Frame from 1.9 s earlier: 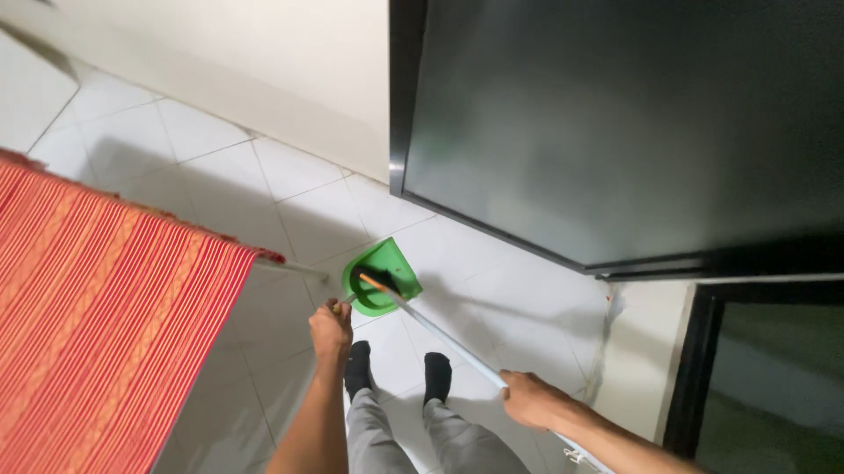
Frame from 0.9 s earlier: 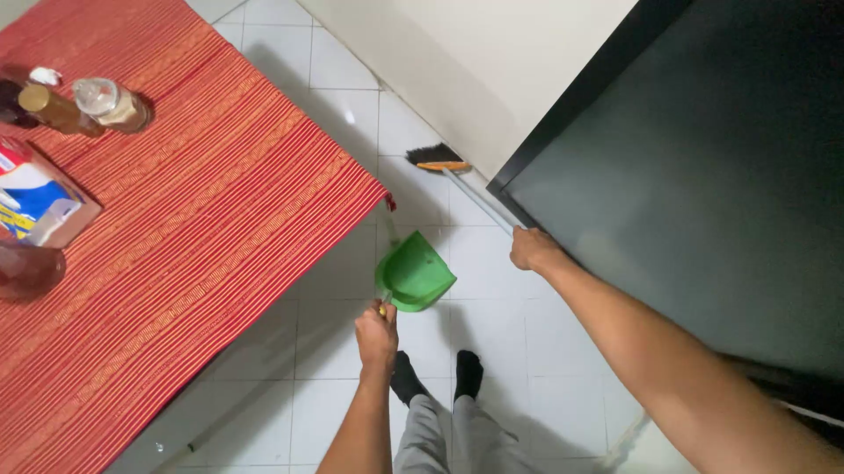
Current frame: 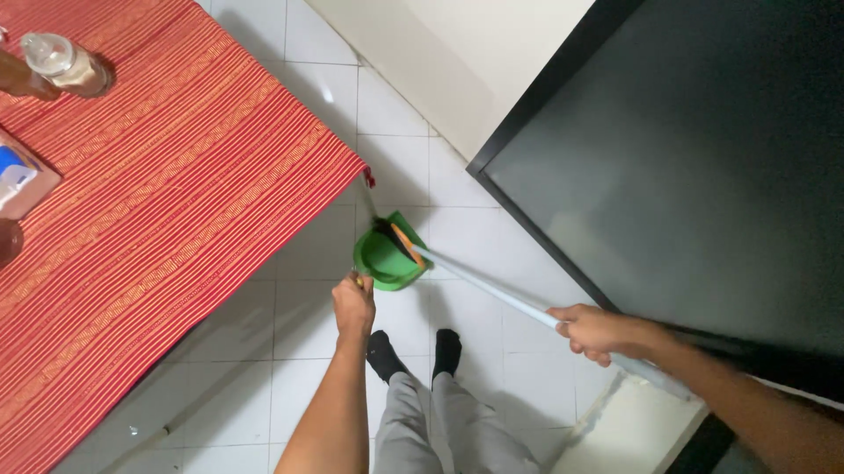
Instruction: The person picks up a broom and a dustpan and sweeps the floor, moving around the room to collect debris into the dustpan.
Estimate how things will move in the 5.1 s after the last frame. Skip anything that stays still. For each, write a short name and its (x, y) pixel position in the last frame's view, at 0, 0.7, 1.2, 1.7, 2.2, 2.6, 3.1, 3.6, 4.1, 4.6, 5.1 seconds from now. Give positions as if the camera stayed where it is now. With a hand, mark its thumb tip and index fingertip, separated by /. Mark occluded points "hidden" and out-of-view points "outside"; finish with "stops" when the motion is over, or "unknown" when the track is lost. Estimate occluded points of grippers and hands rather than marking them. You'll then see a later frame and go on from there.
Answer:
green long-handled dustpan: (388, 257) (394, 238) (406, 233) (411, 241) (410, 257) (405, 257) (385, 294) (368, 346) (275, 399) (241, 424) (236, 426)
broom with black bristles and pale handle: (485, 286) (427, 122) (416, 117) (472, 188) (504, 237) (513, 160) (467, 186) (458, 314) (337, 289) (278, 253) (288, 358)
left hand: (366, 276)/(361, 279) (374, 278)/(369, 280) (396, 279)/(390, 283) (397, 276)/(396, 284) (396, 278)/(389, 284) (390, 285)/(386, 291) (365, 344)/(360, 344) (350, 392)/(349, 389) (268, 464)/(272, 459) outside (221, 473)/outside
right hand: (565, 328)/(551, 312) (466, 154)/(471, 155) (461, 132)/(465, 136) (525, 202)/(520, 200) (564, 234)/(547, 234) (569, 148)/(559, 142) (508, 201)/(516, 204) (508, 300)/(497, 293) (388, 291)/(393, 286) (322, 252)/(333, 248) (327, 336)/(331, 327)

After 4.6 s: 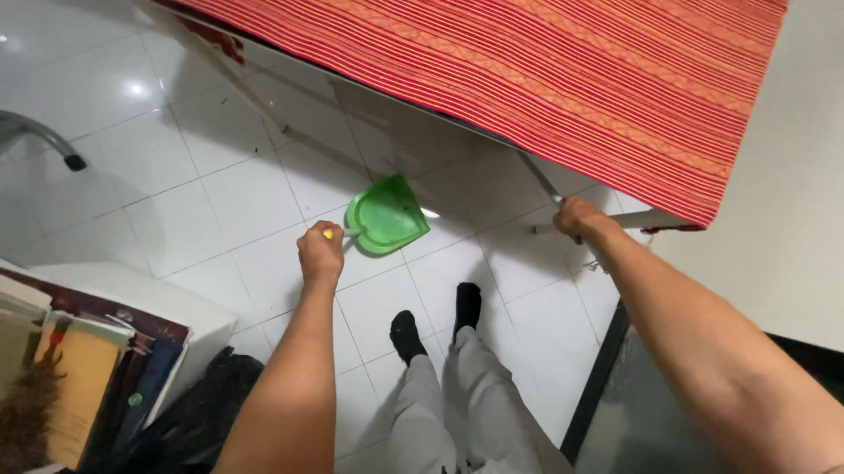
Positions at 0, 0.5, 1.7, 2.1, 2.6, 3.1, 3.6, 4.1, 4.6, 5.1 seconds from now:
green long-handled dustpan: (386, 216) (383, 212) (334, 231) (328, 236) (310, 253) (251, 264) (233, 285) (232, 289) (217, 295) (182, 275)
broom with black bristles and pale handle: (541, 178) (479, 235) (489, 146) (442, 203) (385, 271) (343, 157) (327, 184) (309, 282) (343, 191) (390, 168)
left hand: (337, 229)/(334, 229) (343, 219)/(335, 218) (278, 261)/(275, 262) (280, 265)/(275, 265) (262, 275)/(264, 277) (208, 308)/(211, 309) (194, 322)/(195, 323) (197, 320)/(198, 320) (159, 335)/(162, 336) (133, 309)/(130, 310)
right hand: (562, 218)/(566, 225) (530, 267)/(522, 263) (501, 171)/(505, 178) (476, 226)/(478, 223) (439, 290)/(438, 276) (382, 187)/(387, 178) (369, 207)/(374, 196) (354, 285)/(369, 281) (399, 207)/(403, 190) (431, 193)/(437, 181)

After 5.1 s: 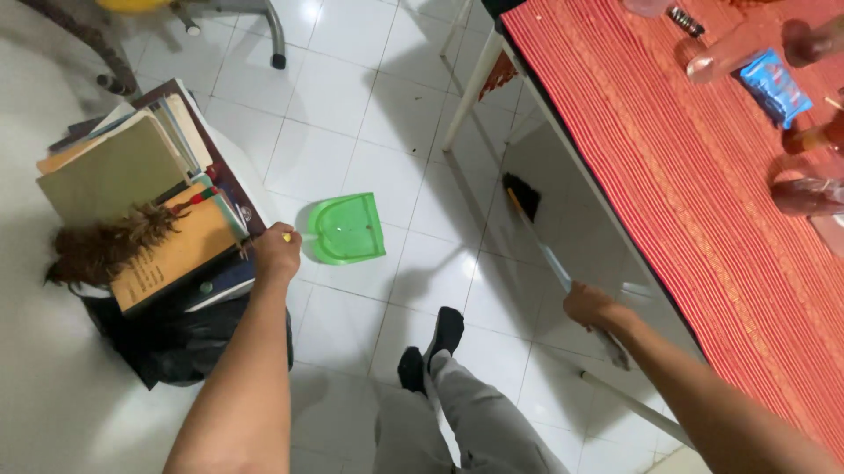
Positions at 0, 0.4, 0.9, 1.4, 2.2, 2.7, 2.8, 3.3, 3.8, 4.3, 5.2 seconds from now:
green long-handled dustpan: (347, 229) (345, 213) (320, 210) (326, 187) (319, 182) (302, 156) (297, 153) (299, 131) (307, 131) (291, 117) (262, 68)
broom with black bristles and pale handle: (551, 261) (475, 262) (391, 246) (477, 203) (369, 227) (367, 161) (376, 139) (425, 95) (398, 149) (360, 108) (413, 90)
left hand: (297, 230)/(292, 227) (295, 213)/(287, 210) (262, 204)/(260, 206) (273, 184)/(272, 185) (276, 172)/(271, 174) (248, 155)/(246, 159) (243, 152)/(240, 155) (243, 134)/(241, 138) (245, 138)/(240, 140) (226, 121)/(222, 122) (199, 62)/(199, 64)
right hand: (574, 305)/(583, 298) (491, 305)/(495, 309) (424, 273)/(433, 287) (488, 251)/(493, 252) (394, 261)/(406, 269) (391, 209)/(407, 212) (399, 188)/(414, 187) (428, 171)/(434, 171) (420, 191)/(430, 191) (395, 134)/(405, 136) (424, 122)/(433, 128)

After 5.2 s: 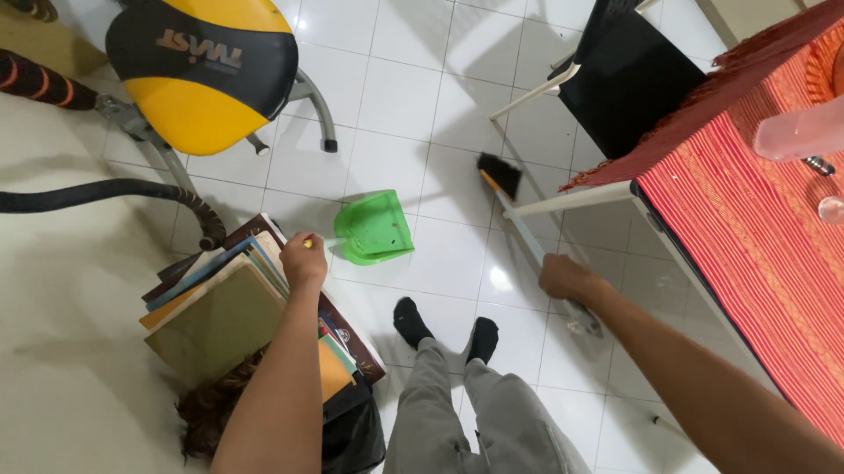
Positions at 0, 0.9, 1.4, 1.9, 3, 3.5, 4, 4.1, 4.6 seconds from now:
green long-handled dustpan: (373, 228) (371, 220) (385, 207) (383, 204) (425, 150) (429, 121) (435, 113) (436, 114) (435, 121)
broom with black bristles and pale handle: (529, 237) (529, 219) (541, 222) (484, 240) (548, 158) (567, 147) (534, 156) (516, 157) (488, 161)
left hand: (316, 236)/(313, 234) (312, 220)/(310, 220) (337, 198)/(335, 201) (338, 193)/(335, 194) (382, 146)/(379, 149) (394, 115)/(391, 120) (419, 109)/(410, 113) (419, 113)/(410, 114) (401, 105)/(400, 109)
right hand: (549, 276)/(553, 274) (564, 256)/(572, 263) (560, 260)/(564, 259) (508, 271)/(516, 281) (544, 211)/(549, 209) (561, 182)/(582, 173) (540, 204)/(543, 203) (522, 206)/(526, 206) (508, 210)/(506, 204)

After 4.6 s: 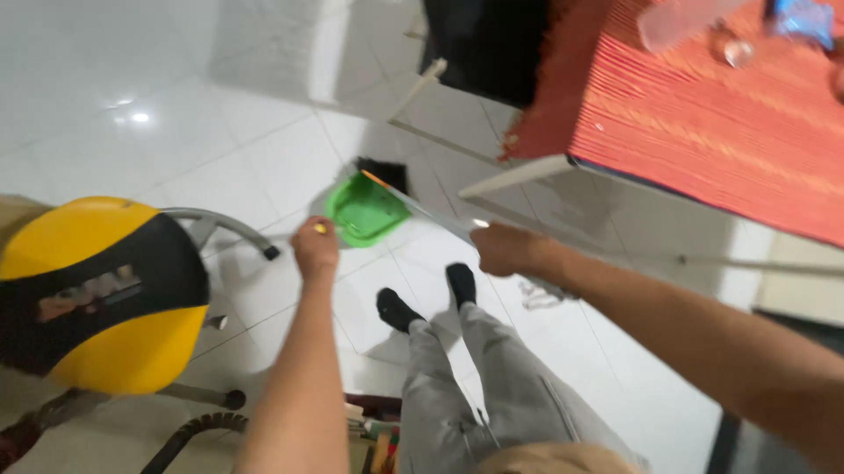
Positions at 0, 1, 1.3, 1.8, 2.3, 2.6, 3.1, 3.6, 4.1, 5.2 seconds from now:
green long-handled dustpan: (365, 209) (385, 186) (390, 180) (394, 183) (386, 190) (376, 178) (375, 191) (350, 196) (305, 203) (291, 204)
broom with black bristles and pale handle: (442, 221) (498, 129) (496, 135) (472, 198) (453, 218) (481, 165) (494, 145) (428, 201) (378, 191) (368, 117)
left hand: (327, 220)/(327, 221) (331, 197)/(331, 198) (342, 191)/(341, 192) (349, 188)/(345, 190) (338, 189)/(336, 192) (322, 187)/(320, 189) (313, 201)/(312, 203) (301, 216)/(304, 219) (255, 225)/(257, 227) (252, 250)/(250, 263)
right hand: (491, 257)/(484, 247) (494, 171)/(502, 159) (493, 177)/(500, 179) (476, 243)/(484, 239) (483, 264)/(479, 252) (496, 217)/(501, 210) (481, 211)/(486, 212) (458, 241)/(465, 244) (421, 214)/(422, 213) (413, 145)/(418, 139)

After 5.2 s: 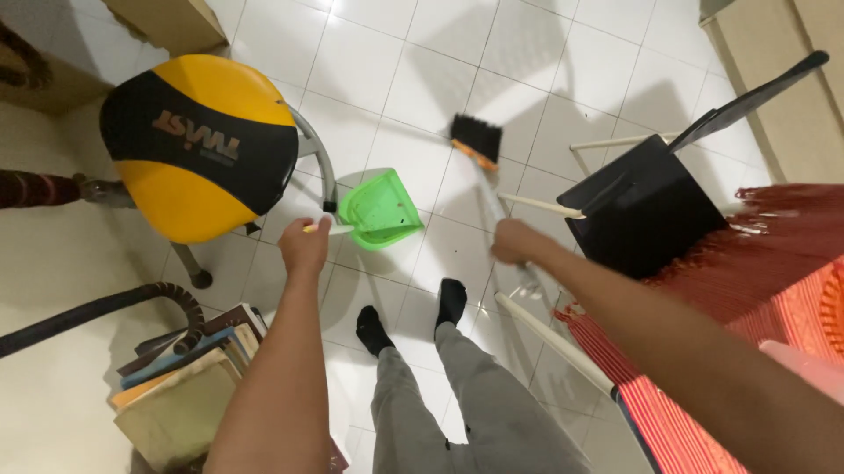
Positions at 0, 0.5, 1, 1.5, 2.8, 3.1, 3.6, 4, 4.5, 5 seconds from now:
green long-handled dustpan: (381, 211) (371, 223) (363, 220) (373, 232) (368, 246) (374, 254) (350, 266) (301, 269) (301, 292) (319, 297)
broom with black bristles and pale handle: (492, 200) (426, 263) (518, 210) (504, 230) (491, 245) (457, 267) (418, 315) (439, 250) (432, 128) (393, 200)
left hand: (325, 218)/(313, 223) (326, 218)/(314, 222) (319, 235)/(316, 234) (328, 234)/(323, 231) (326, 248)/(321, 247) (326, 252)/(321, 248) (304, 257)/(300, 256) (255, 306)/(254, 305) (272, 360)/(272, 360) (302, 360)/(296, 368)
right hand: (503, 250)/(511, 248) (452, 311)/(460, 320) (546, 247)/(547, 233) (515, 275)/(526, 277) (503, 308)/(509, 292) (476, 327)/(483, 319) (456, 363)/(455, 350) (489, 290)/(486, 257) (473, 159)/(476, 151) (443, 222)/(446, 212)

